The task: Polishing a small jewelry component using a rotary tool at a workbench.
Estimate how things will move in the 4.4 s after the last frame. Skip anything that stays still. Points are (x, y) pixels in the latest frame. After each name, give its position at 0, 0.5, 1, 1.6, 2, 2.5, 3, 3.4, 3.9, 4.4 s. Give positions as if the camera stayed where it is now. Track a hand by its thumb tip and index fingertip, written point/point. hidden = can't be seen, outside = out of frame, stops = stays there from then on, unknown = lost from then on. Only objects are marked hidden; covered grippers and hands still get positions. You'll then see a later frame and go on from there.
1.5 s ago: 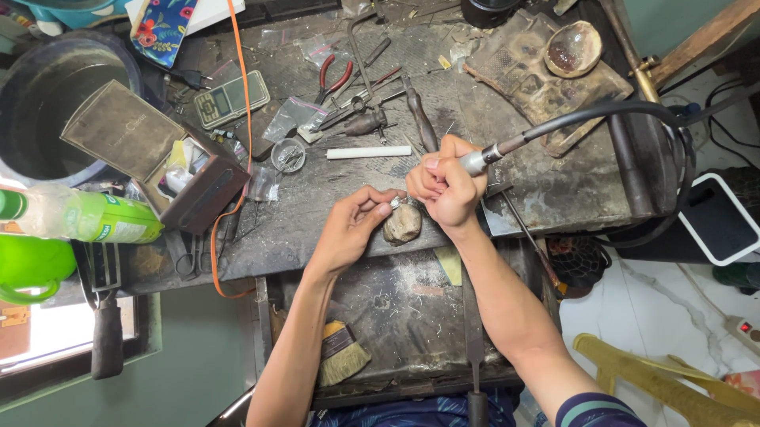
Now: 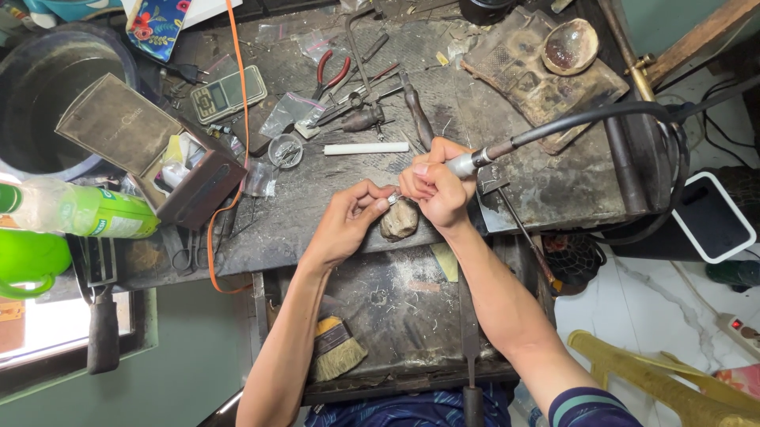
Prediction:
silver flex-shaft rotary tool handpiece: (462, 165) (464, 162) (468, 166) (459, 178) (456, 177) (454, 175) (462, 167) (491, 162) (493, 149) (477, 138)
small silver jewelry piece: (392, 199) (392, 199) (391, 200) (394, 200) (393, 201) (393, 201) (393, 201) (391, 202) (371, 212) (371, 212)
left hand: (387, 201)/(392, 198) (387, 201)/(391, 196) (386, 201)/(393, 184) (386, 202)/(391, 198) (387, 203)/(390, 201) (387, 204)/(390, 203) (387, 203)/(392, 199) (387, 208)/(390, 190) (363, 202)/(366, 179) (375, 151)/(385, 152)
right hand: (415, 166)/(439, 181) (417, 165)/(440, 178) (423, 164)/(443, 181) (413, 178)/(439, 195) (408, 180)/(435, 197) (407, 179)/(432, 194) (417, 171)/(440, 184) (445, 160)/(462, 176) (454, 137)/(464, 158) (462, 103)/(453, 133)

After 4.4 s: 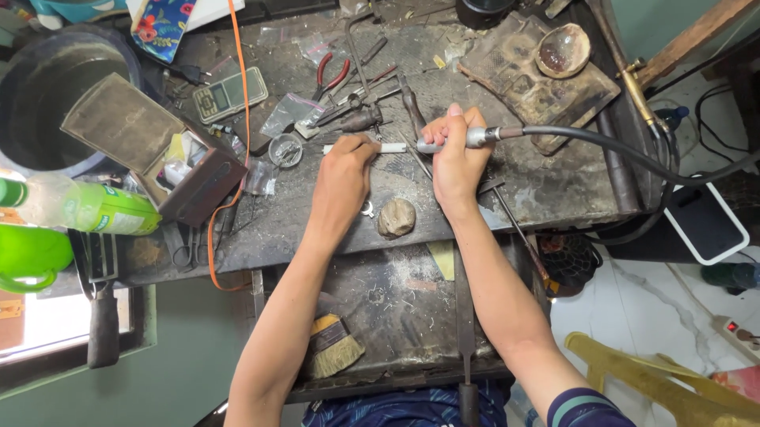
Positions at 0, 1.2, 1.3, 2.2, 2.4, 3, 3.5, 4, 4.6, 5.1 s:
silver flex-shaft rotary tool handpiece: (470, 139) (493, 149) (492, 148) (469, 157) (467, 159) (460, 161) (459, 160) (460, 159) (470, 159) (463, 160)
small silver jewelry piece: (368, 210) (376, 200) (388, 198) stops
left hand: (372, 151)/(382, 152) (375, 206)/(379, 189) (385, 205)/(384, 183) (386, 201)/(392, 187) (385, 204)/(389, 195) (384, 203)/(387, 200) stops
right hand: (456, 105)/(448, 134) (455, 134)/(466, 160) (452, 135)/(463, 161) (427, 150)/(442, 171) (425, 153)/(442, 173) (417, 159)/(435, 176) (415, 160)/(433, 176) (416, 160)/(433, 174) (425, 158)/(443, 174) (419, 160)/(438, 175)

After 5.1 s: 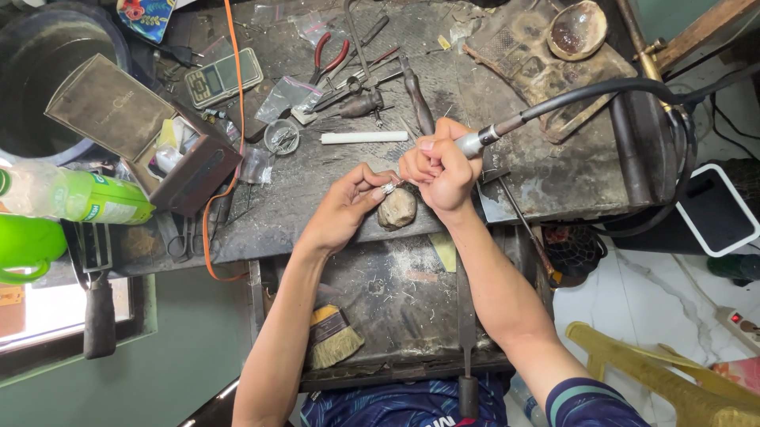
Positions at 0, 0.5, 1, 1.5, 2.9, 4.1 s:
right hand: (422, 145)/(442, 160) (420, 146)/(439, 162) (422, 145)/(441, 160) (430, 144)/(449, 159) (409, 156)/(431, 172) (425, 147)/(445, 163)

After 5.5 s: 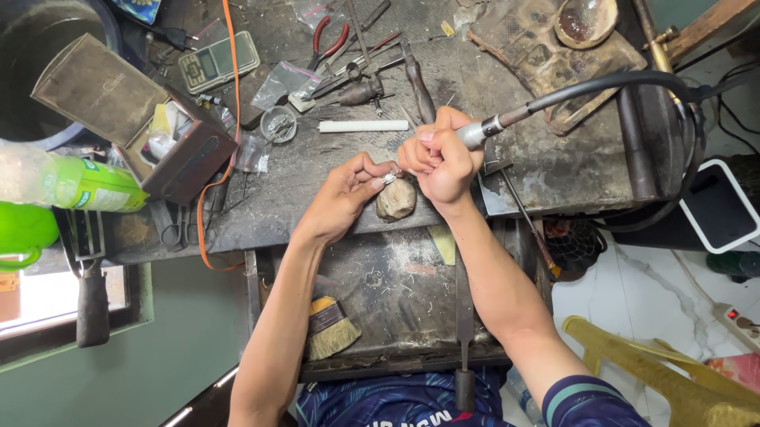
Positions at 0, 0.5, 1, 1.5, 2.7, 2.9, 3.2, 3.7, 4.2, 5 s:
silver flex-shaft rotary tool handpiece: (470, 134) (471, 130) (469, 132) (467, 130) (466, 131) (466, 131) (469, 127) (487, 132) (490, 122) (479, 116)
right hand: (422, 135)/(442, 152) (423, 131)/(443, 149) (421, 131)/(441, 148) (418, 131)/(438, 147) (416, 132)/(437, 148) (418, 133)/(438, 149) (421, 131)/(439, 146) (438, 128)/(457, 146) (467, 86)/(461, 122) (466, 79)/(461, 112)

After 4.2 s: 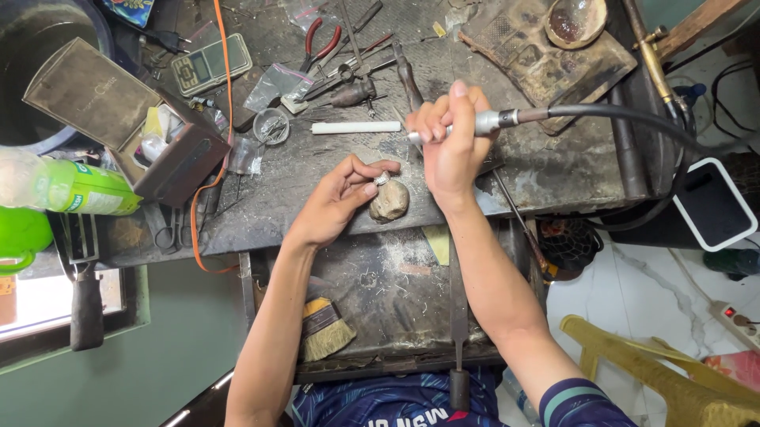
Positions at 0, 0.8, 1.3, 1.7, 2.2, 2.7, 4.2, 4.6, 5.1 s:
silver flex-shaft rotary tool handpiece: (479, 123) (468, 117) (476, 138) (456, 144) (451, 149) (447, 146) (455, 134) (489, 131) (475, 116)
right hand: (455, 87)/(449, 123) (455, 80)/(451, 113) (428, 123)/(445, 150) (408, 137)/(429, 157) (403, 141)/(426, 163) (399, 145)/(423, 164) (408, 135)/(428, 151) (447, 115)/(458, 137) (457, 81)/(455, 112)

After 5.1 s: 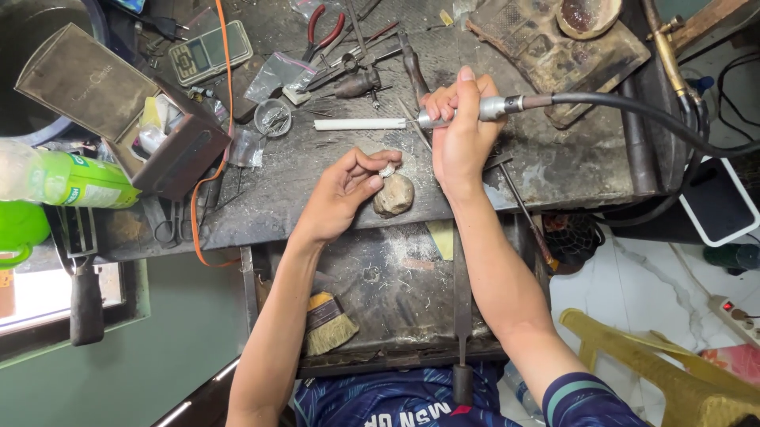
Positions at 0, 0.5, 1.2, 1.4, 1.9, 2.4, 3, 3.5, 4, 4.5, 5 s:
silver flex-shaft rotary tool handpiece: (483, 109) (484, 107) (493, 124) (474, 131) (460, 134) (454, 134) (456, 132) (458, 131) (462, 137) (451, 137) (462, 137)
right hand: (465, 72)/(462, 105) (465, 72)/(464, 104) (450, 106)/(461, 136) (427, 114)/(443, 143) (412, 124)/(430, 150) (403, 126)/(424, 151) (405, 126)/(427, 149) (410, 124)/(429, 146) (412, 129)/(429, 151) (401, 133)/(425, 154) (413, 130)/(433, 153)

